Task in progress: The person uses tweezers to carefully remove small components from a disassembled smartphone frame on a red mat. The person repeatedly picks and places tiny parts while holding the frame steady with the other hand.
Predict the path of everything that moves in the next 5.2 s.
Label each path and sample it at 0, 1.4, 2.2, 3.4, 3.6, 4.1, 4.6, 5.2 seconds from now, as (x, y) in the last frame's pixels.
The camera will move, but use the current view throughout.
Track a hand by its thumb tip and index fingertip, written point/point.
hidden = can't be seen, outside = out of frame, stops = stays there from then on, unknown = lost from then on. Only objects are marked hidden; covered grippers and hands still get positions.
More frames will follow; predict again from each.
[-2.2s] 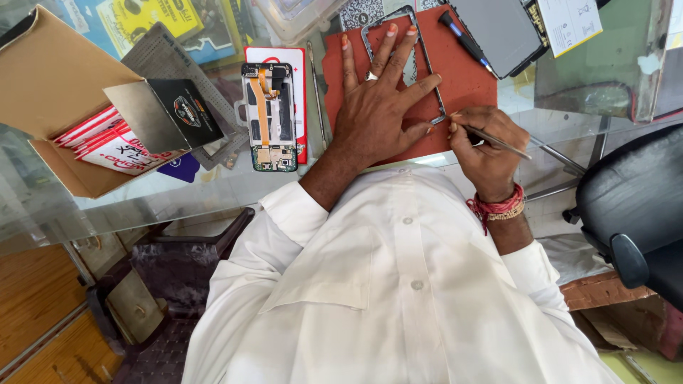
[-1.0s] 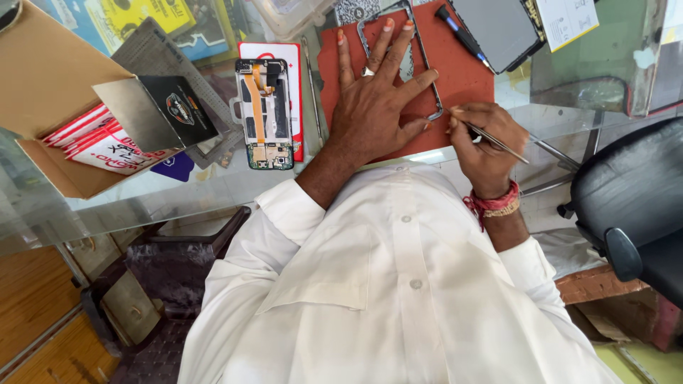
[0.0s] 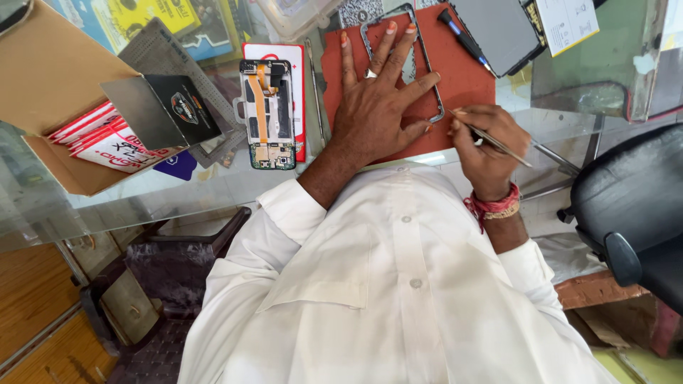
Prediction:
metal tweezers: (495, 143) (516, 146) (491, 147) (478, 152) (486, 151) stops
left hand: (430, 129)/(435, 78) (374, 86)/(356, 71) (441, 129)/(429, 24) (437, 127)/(417, 28) stops
right hand: (459, 119)/(460, 116) (477, 121)/(482, 121) (463, 122)/(469, 123) (454, 121)/(459, 124) stops

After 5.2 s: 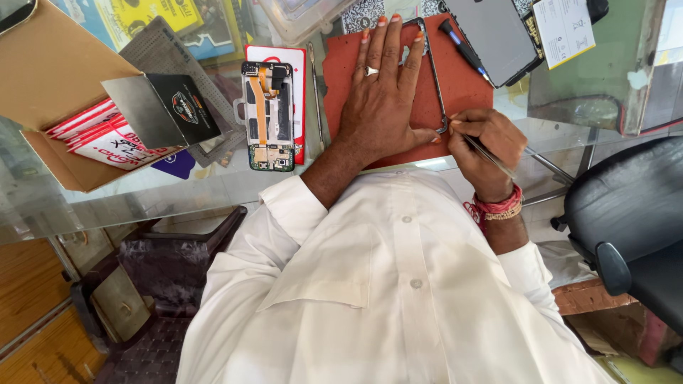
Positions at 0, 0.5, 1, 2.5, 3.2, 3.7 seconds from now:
metal tweezers: (486, 153) (486, 150) (491, 148) (489, 139) (490, 138) (522, 134)
right hand: (455, 126)/(460, 128) (453, 126)/(458, 126) (456, 124)/(460, 122) (456, 127)/(462, 125) (456, 125)/(460, 124) (473, 114)/(483, 111)

